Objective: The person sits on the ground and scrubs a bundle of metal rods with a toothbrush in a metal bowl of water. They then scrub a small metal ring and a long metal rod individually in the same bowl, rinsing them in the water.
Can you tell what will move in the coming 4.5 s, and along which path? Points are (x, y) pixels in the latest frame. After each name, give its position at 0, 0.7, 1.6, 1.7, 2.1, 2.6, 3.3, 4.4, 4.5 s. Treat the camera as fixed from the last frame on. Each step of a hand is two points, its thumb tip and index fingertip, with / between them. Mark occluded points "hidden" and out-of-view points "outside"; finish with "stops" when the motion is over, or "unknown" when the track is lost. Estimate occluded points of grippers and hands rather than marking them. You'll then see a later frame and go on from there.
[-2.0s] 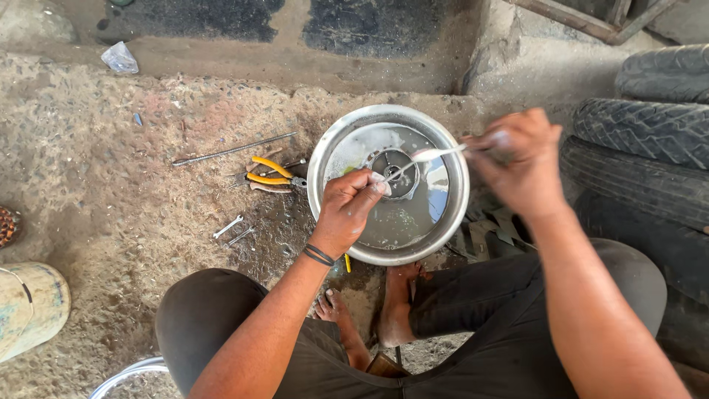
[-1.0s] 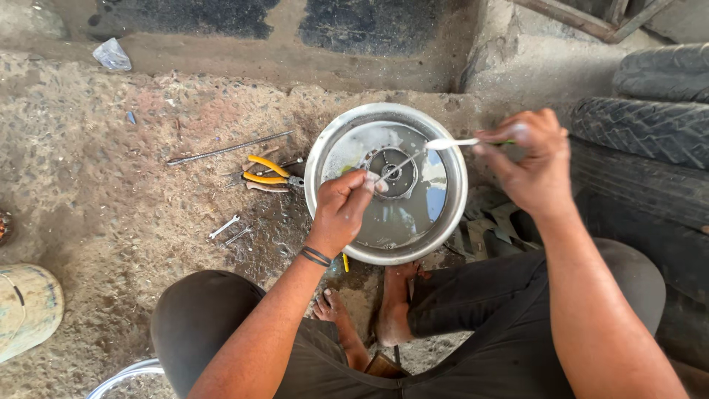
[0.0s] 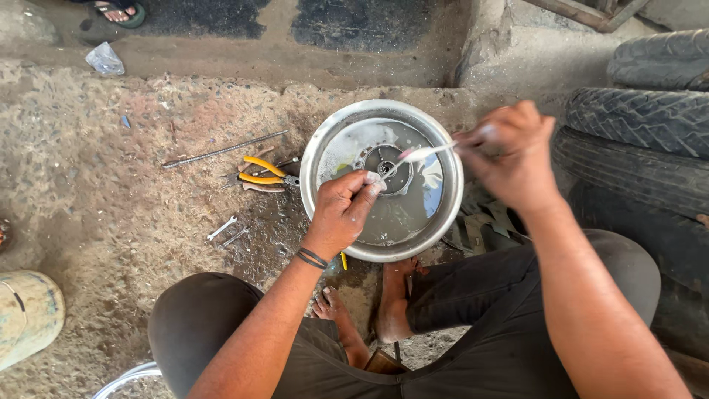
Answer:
green and white toothbrush: (445, 146) (424, 161) (425, 161) (411, 163) (448, 138) (434, 149) (441, 141) (430, 150) (402, 173)
thin metal spoke rod: (392, 170) (399, 160) (382, 176) (388, 185) (375, 164) (380, 170) (382, 171) (383, 174) (382, 181)
left hand: (376, 186)/(378, 187) (376, 184)/(379, 184) (384, 192)/(396, 184) (389, 194)/(401, 192) (376, 181)/(387, 165) (381, 185)/(391, 156) (377, 181)/(389, 158) (381, 183)/(393, 161) (382, 182)/(394, 163)
right hand: (450, 151)/(460, 151) (443, 156)/(447, 151) (431, 164)/(438, 156) (423, 167)/(430, 161) (448, 149)/(453, 147) (433, 162)/(440, 156) (442, 151)/(448, 145) (428, 164)/(435, 157) (426, 171)/(431, 164)

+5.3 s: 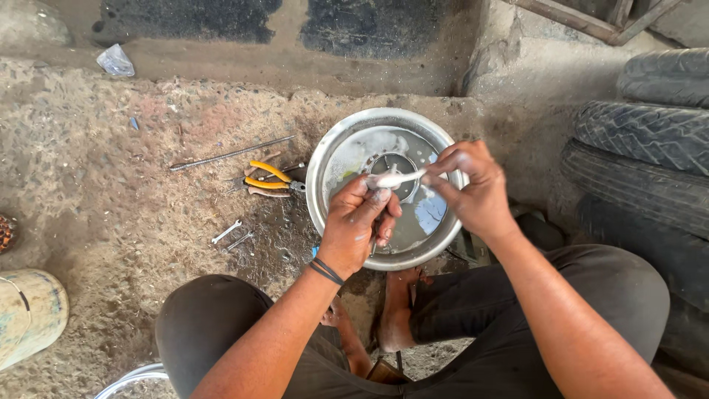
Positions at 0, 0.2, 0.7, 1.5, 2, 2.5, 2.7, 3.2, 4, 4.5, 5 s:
green and white toothbrush: (415, 175) (418, 176) (413, 182) (501, 174) (440, 187) (412, 198) (436, 198) (433, 194) (392, 200) (399, 196) (407, 192)
thin metal spoke rod: (385, 186) (387, 184) (387, 183) (399, 188) (357, 203) (366, 196) (360, 208) (370, 197) (365, 204) (367, 190) (353, 197)
left hand: (386, 190)/(392, 191) (384, 190)/(392, 190) (383, 188)/(393, 188) (371, 189)/(375, 191) (361, 185)/(368, 185) (372, 193)/(373, 187) (364, 192)/(366, 190) (375, 186)/(374, 185) (369, 178)/(374, 181) (365, 182)/(363, 179) (361, 183)/(364, 184)
right hand: (429, 178)/(437, 170) (429, 180)/(437, 172) (430, 180)/(435, 177) (448, 177)/(449, 173) (416, 191)/(416, 197) (404, 212)/(405, 219) (415, 201)/(411, 204) (414, 202)/(411, 203) (381, 215)/(384, 216) (389, 211)/(388, 212) (398, 199)/(397, 202)

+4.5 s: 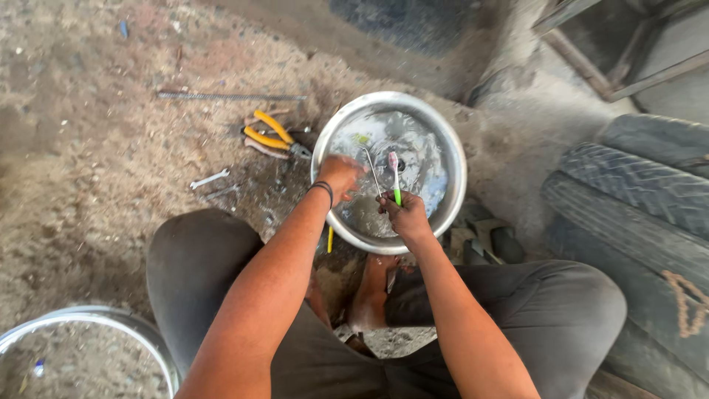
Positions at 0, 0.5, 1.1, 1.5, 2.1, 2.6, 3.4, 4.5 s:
green and white toothbrush: (397, 188) (406, 186) (376, 205) (379, 203) (382, 200) (385, 198) (383, 197) (393, 177)
thin metal spoke rod: (373, 173) (367, 174) (246, 203) (226, 221) (208, 252) hidden hidden hidden
left hand: (367, 168)/(363, 164) (369, 165)/(370, 167) (238, 210)/(234, 206) (223, 223)/(213, 216) (282, 186)/(264, 182) (332, 194)/(319, 186) (351, 190)/(342, 181) (337, 165)/(342, 164)
right hand: (383, 201)/(382, 202) (397, 190)/(393, 194) (371, 218)/(383, 204) (386, 212)/(400, 201) (387, 213)/(393, 207) (386, 204)/(405, 193) (383, 207)/(388, 213) (390, 191)/(393, 184)

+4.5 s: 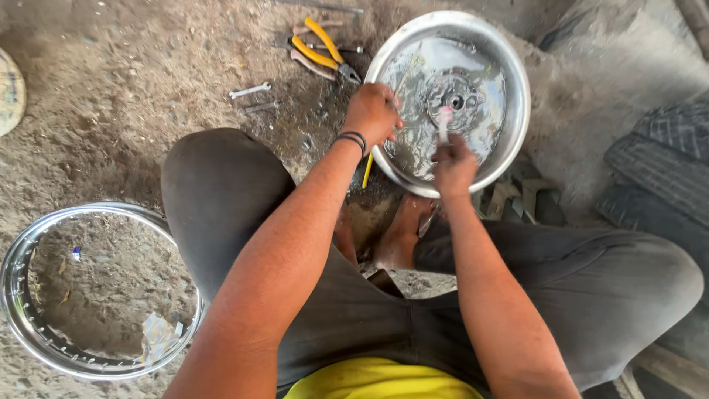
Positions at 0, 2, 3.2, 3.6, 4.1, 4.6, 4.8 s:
green and white toothbrush: (443, 134) (355, 191) (524, 145) (487, 143) (520, 131) (546, 130) (504, 135)
thin metal spoke rod: (395, 113) hidden (496, 124) (492, 118) (472, 126) (473, 126) (465, 124)
right hand: (438, 148)/(441, 142) (359, 188)/(367, 184) (517, 154)/(522, 148) (503, 153)/(508, 145) (522, 145)/(530, 139) (533, 139)/(538, 131) (509, 148)/(518, 144)

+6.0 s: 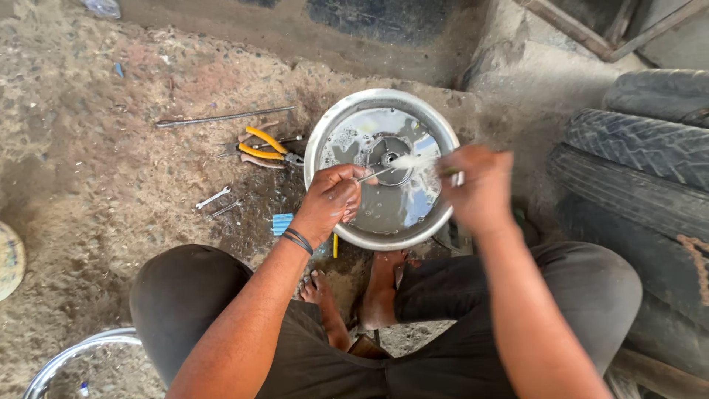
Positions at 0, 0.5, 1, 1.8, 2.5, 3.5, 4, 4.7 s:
green and white toothbrush: (429, 164) (446, 165) (442, 155) (436, 174) (436, 174) (438, 166) (413, 184) (425, 163)
right hand: (435, 173)/(435, 169) (433, 171)/(434, 167) (428, 165)/(426, 169) (436, 173)/(437, 172) (436, 180)/(438, 177) (432, 172)/(426, 169) (413, 183)/(412, 183) (426, 171)/(430, 170)

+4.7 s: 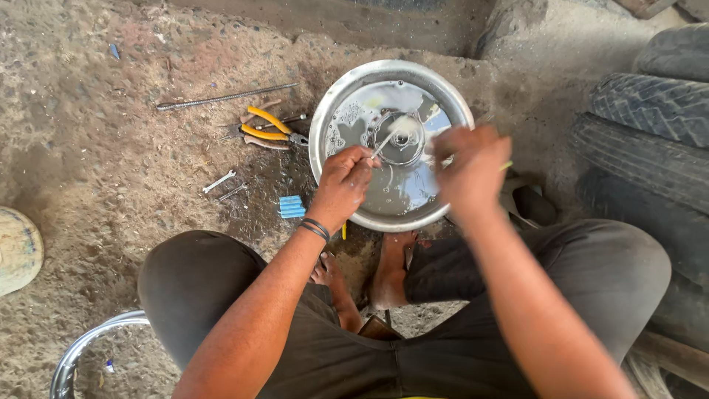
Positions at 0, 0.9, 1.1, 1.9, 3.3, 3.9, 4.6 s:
green and white toothbrush: (432, 142) (437, 127) (381, 202) (344, 249) (418, 170) (444, 144) (424, 159)
thin metal spoke rod: (383, 144) (382, 130) (373, 127) (340, 117) (399, 145) (400, 152) (391, 143)
left hand: (367, 164)/(375, 169) (361, 146)/(370, 156) (332, 131)/(340, 139) (331, 132)/(331, 139) (378, 166)/(382, 180) (378, 179)/(377, 174) (376, 161)/(379, 171)
right hand: (434, 150)/(437, 149) (437, 145)/(441, 140) (398, 216)/(390, 200) (353, 257)/(356, 254) (439, 185)/(430, 170) (440, 176)/(439, 166) (423, 181)/(425, 175)

